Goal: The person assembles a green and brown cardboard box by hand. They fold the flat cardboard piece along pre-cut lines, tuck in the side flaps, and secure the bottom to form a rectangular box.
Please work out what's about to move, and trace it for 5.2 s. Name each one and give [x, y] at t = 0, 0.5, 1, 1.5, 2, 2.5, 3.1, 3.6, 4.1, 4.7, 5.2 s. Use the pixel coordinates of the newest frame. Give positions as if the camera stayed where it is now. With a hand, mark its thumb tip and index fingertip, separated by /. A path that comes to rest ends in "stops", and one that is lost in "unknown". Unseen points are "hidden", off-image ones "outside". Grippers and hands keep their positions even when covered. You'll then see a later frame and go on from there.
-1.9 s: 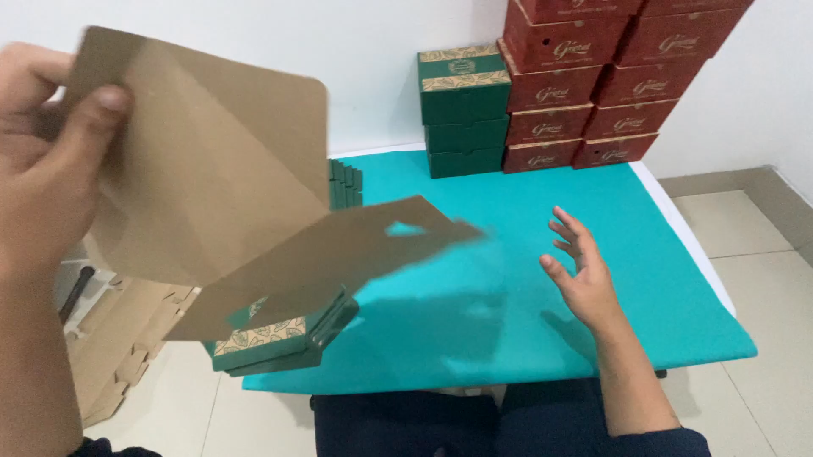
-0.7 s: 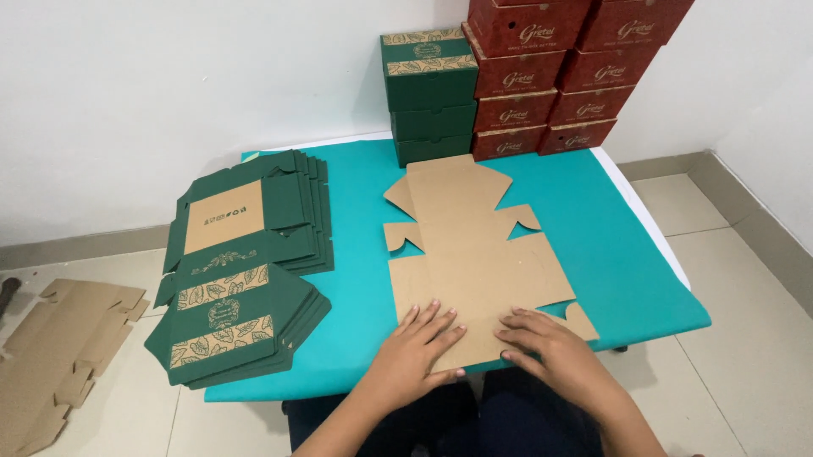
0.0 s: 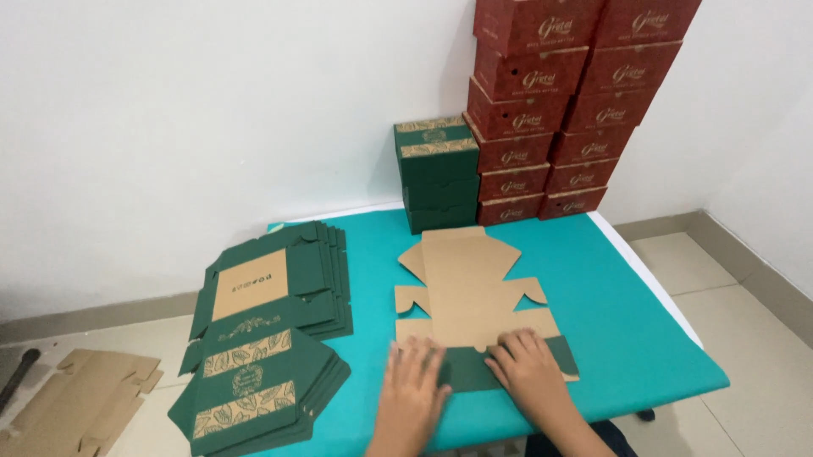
green and brown cardboard box blank: [478, 311] [471, 317] [474, 316] [476, 316] [475, 315] [477, 312] [504, 346] [487, 319] [484, 316] [484, 320] [487, 322]
left hand: [451, 390]/[443, 347] [491, 436]/[474, 378] [491, 436]/[476, 377] [502, 440]/[475, 374] [509, 442]/[481, 378] [488, 409]/[474, 358] [493, 439]/[504, 406] [450, 325]/[445, 291] [527, 412]/[486, 345] [524, 446]/[476, 363] [514, 449]/[478, 365]
right hand: [486, 362]/[494, 353] [542, 408]/[525, 360] [553, 405]/[530, 365] [481, 417]/[474, 374] [517, 410]/[537, 365] [514, 395]/[501, 351] [566, 422]/[542, 397] [508, 303]/[492, 293] [501, 376]/[494, 347] [549, 371]/[541, 354] [491, 382]/[488, 367]

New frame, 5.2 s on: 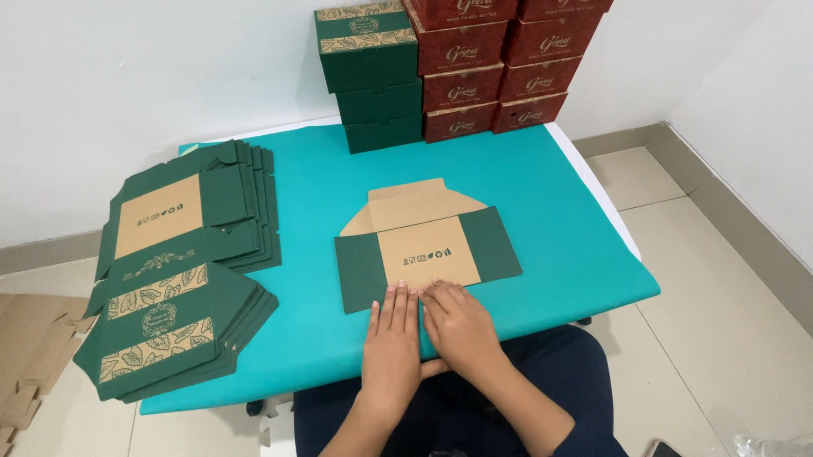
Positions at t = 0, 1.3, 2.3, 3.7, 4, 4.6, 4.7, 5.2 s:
left hand: [449, 366]/[413, 291] [416, 355]/[375, 302] [375, 317]/[337, 274] [370, 270]/[327, 241] [446, 316]/[420, 270] [463, 368]/[426, 277] [466, 371]/[424, 277] [469, 362]/[442, 280]
right hand: [423, 308]/[420, 293] [493, 297]/[487, 281] [509, 267]/[515, 247] [439, 287]/[441, 241] [439, 288]/[440, 245] [435, 308]/[432, 284] [451, 297]/[447, 279] [473, 296]/[461, 273]

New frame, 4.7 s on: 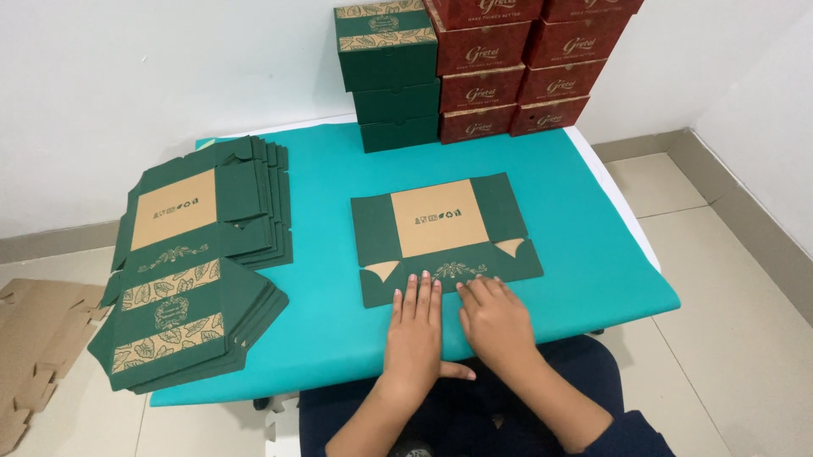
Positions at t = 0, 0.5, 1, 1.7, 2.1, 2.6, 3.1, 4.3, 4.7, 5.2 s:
left hand: [474, 379]/[436, 282] [478, 371]/[454, 286] [474, 359]/[454, 288] [476, 358]/[444, 286] [477, 357]/[445, 286] [477, 356]/[450, 288] [479, 369]/[444, 287] [467, 342]/[422, 297] stops
right hand: [462, 304]/[459, 284] [485, 303]/[473, 279] [489, 315]/[481, 285] [500, 318]/[494, 276] [502, 318]/[496, 276] [470, 314]/[474, 270] [481, 305]/[491, 279] [519, 317]/[522, 290] [469, 308]/[463, 277] [621, 224]/[613, 208]

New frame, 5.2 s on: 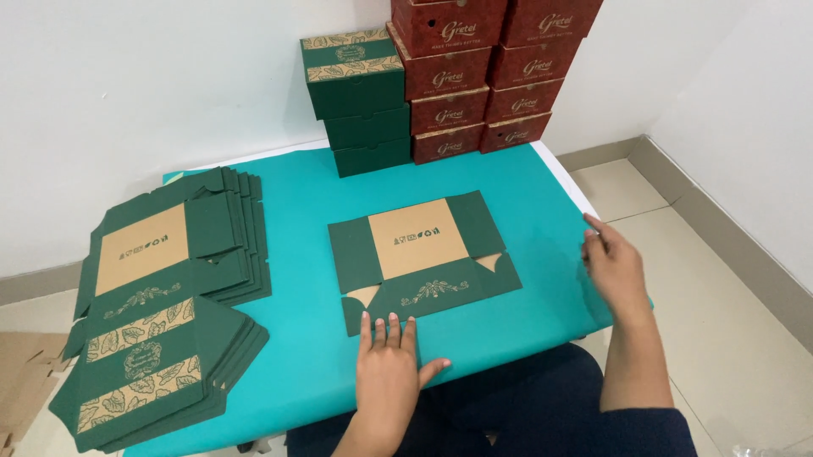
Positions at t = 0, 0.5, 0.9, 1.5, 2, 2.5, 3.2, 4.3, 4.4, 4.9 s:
green and brown cardboard box blank: [422, 259] [424, 259] [422, 259] [421, 261] [423, 259] [463, 185] [462, 285] [441, 290] [441, 287] [436, 284]
left hand: [450, 363]/[408, 318] [441, 357]/[410, 318] [437, 355]/[409, 319] [445, 354]/[406, 319] [445, 346]/[406, 323] [363, 349]/[344, 306] [354, 357]/[356, 332] [344, 338]/[324, 307] [352, 346]/[350, 336] [367, 368]/[351, 335]
right hand: [592, 233]/[583, 218] [426, 322]/[432, 315] [431, 334]/[429, 311] [464, 406]/[476, 411] [496, 236]/[506, 225] [540, 160]/[536, 151] [428, 386]/[433, 342] [598, 315]/[673, 290] [505, 349]/[514, 310] [370, 363]/[350, 324]

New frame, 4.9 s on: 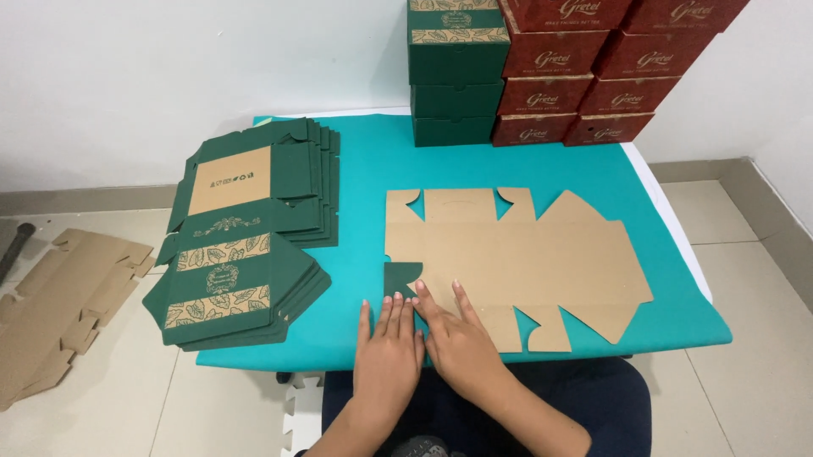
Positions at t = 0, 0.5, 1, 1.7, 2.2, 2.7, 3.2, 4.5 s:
left hand: [420, 333]/[410, 299] [413, 331]/[407, 296] [424, 332]/[414, 296] [443, 331]/[432, 297] [437, 332]/[429, 296] [448, 334]/[429, 298] [455, 351]/[424, 307] [546, 367]/[518, 290]
right hand: [427, 328]/[417, 287] [421, 333]/[410, 291] [498, 331]/[492, 289] [444, 319]/[439, 297] [506, 318]/[503, 298] [511, 324]/[509, 300] [511, 325]/[505, 298] [537, 276]/[549, 250]

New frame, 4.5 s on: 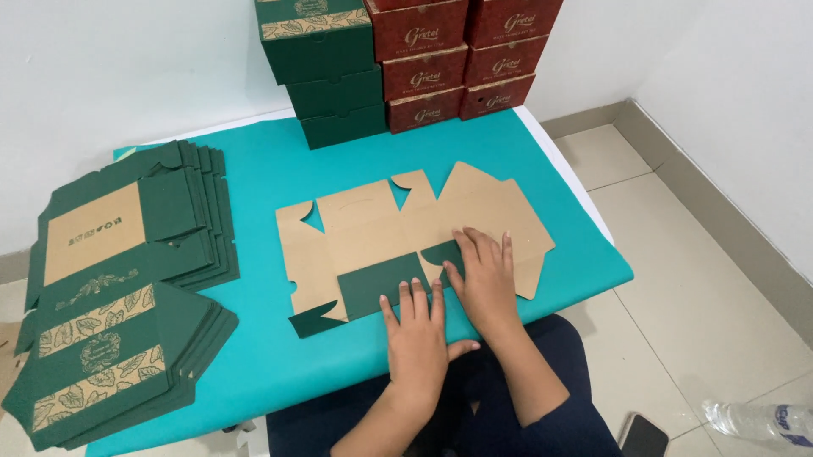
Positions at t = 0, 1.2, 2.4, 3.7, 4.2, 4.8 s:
left hand: [477, 348]/[435, 280] [476, 347]/[437, 285] [479, 355]/[438, 283] [478, 355]/[438, 284] [438, 353]/[406, 302] [403, 331]/[396, 314]
right hand: [449, 262]/[454, 233] [472, 285]/[451, 274] [494, 254]/[512, 227] [524, 267]/[522, 251] [514, 312]/[502, 293] [535, 334]/[529, 325]

